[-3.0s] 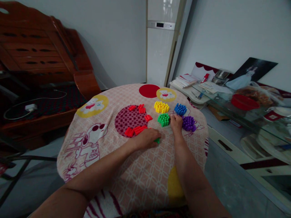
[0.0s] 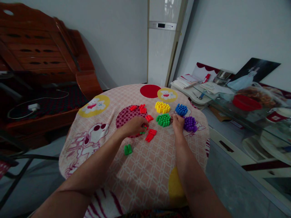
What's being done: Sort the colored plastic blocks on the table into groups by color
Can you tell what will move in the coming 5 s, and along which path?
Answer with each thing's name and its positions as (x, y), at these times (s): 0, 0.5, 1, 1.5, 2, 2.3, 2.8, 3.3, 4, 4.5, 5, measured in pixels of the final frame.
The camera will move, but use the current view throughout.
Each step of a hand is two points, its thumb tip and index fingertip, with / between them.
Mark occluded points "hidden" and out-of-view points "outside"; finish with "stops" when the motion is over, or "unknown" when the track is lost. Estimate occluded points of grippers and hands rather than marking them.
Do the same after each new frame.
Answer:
green plastic block: (143, 131) (157, 119) (156, 121) (156, 121) hidden hidden hidden hidden hidden hidden hidden
green plastic block: (128, 150) (128, 150) (128, 150) (129, 149) (160, 123) (160, 122) hidden hidden hidden hidden hidden
left hand: (145, 130)/(148, 129) (155, 120)/(156, 118) (149, 121)/(151, 118) (130, 150)/(132, 147) (157, 123)/(160, 123) (157, 121)/(159, 119) (142, 106)/(142, 102) (139, 122)/(144, 119) (128, 119)/(131, 119) (133, 119)/(134, 116) (154, 130)/(155, 129)

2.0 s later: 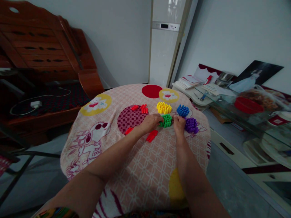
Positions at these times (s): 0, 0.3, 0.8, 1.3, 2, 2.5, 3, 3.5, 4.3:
left hand: (159, 124)/(161, 123) (158, 122)/(160, 120) (143, 106)/(143, 102) (141, 122)/(145, 119) (130, 119)/(133, 119) (135, 119)/(135, 116) (155, 131)/(156, 129) (167, 137)/(171, 138) (169, 136)/(173, 135)

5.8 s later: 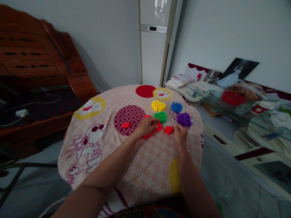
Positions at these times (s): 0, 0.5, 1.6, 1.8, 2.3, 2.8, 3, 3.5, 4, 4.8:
red plastic block: (147, 117) (147, 117) (147, 117) (147, 117) (147, 117) (148, 118) (157, 122) (168, 134) hidden hidden
left hand: (156, 126)/(159, 123) (159, 126)/(161, 122) (160, 128)/(159, 126) (161, 131)/(161, 130) (162, 131)/(162, 125) (148, 119)/(149, 118) (153, 121)/(155, 120) (167, 134)/(166, 135) (160, 124)/(163, 123) (145, 125)/(145, 124)

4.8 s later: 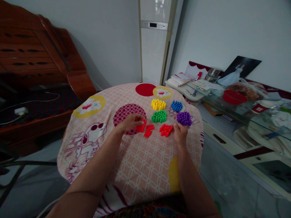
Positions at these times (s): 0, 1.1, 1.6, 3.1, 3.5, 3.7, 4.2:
red plastic block: (148, 133) (148, 133) hidden (147, 135) (158, 133) (165, 135) hidden
red plastic block: (143, 125) (163, 140) (174, 132) (170, 134) hidden hidden hidden
red plastic block: (139, 128) (150, 115) (158, 129) (160, 130) hidden hidden hidden
left hand: (144, 124)/(144, 123) (152, 114)/(149, 115) (157, 129)/(158, 129) (148, 132)/(146, 130) (158, 135)/(158, 135) (166, 138)/(165, 139) (158, 128)/(158, 127)
right hand: (175, 125)/(172, 129) (166, 140)/(168, 143) (177, 133)/(173, 130) (174, 132)/(174, 129) (176, 131)/(174, 130) stops

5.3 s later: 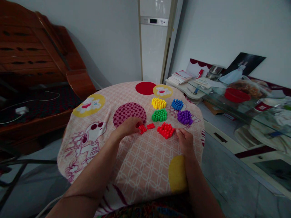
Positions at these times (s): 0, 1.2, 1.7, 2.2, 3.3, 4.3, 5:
red plastic block: (142, 129) (159, 134) (159, 134) (159, 134) hidden hidden hidden
red plastic block: (151, 126) (151, 126) (153, 125) (159, 125) hidden hidden hidden
bunch of yellow blocks: (159, 104) (159, 104) (159, 104) (159, 104) (153, 101) (132, 123) (138, 126)
bunch of blue blocks: (177, 105) (177, 105) (177, 105) (177, 105) (177, 105) (132, 120) (135, 120)
left hand: (138, 129)/(141, 127) (152, 131)/(152, 128) (153, 126)/(153, 125) (158, 123)/(161, 121) (119, 111)/(121, 106) (122, 96)/(121, 94) (136, 110)/(139, 106)
right hand: (177, 130)/(174, 131) (177, 130)/(174, 130) (177, 131)/(173, 131) (178, 131)/(175, 130) (156, 99)/(155, 97) (128, 121)/(120, 115) (150, 119)/(148, 116)

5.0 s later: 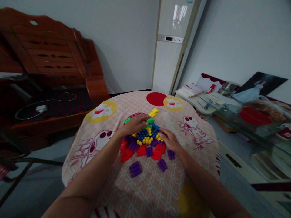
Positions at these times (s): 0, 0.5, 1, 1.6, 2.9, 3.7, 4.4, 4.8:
bunch of yellow blocks: (146, 140) (144, 136) (139, 147) (135, 140) hidden hidden hidden hidden
bunch of blue blocks: (145, 133) (145, 128) (145, 131) hidden (150, 128) stops
green plastic block: hidden hidden hidden hidden (161, 130) (171, 113) (170, 116) (170, 116)
left hand: (148, 124)/(151, 118) (141, 127)/(137, 115) (147, 118)/(149, 111) (138, 152)/(137, 128) (134, 144)/(137, 128) (134, 111)/(134, 107) (132, 118)/(132, 116) (131, 117)/(133, 114)
right hand: (160, 134)/(158, 129) (147, 133)/(148, 123) (136, 159)/(134, 139) (136, 149)/(135, 135) (162, 131)/(160, 126) (171, 115)/(169, 112) (157, 122)/(156, 118) (158, 121)/(156, 118)

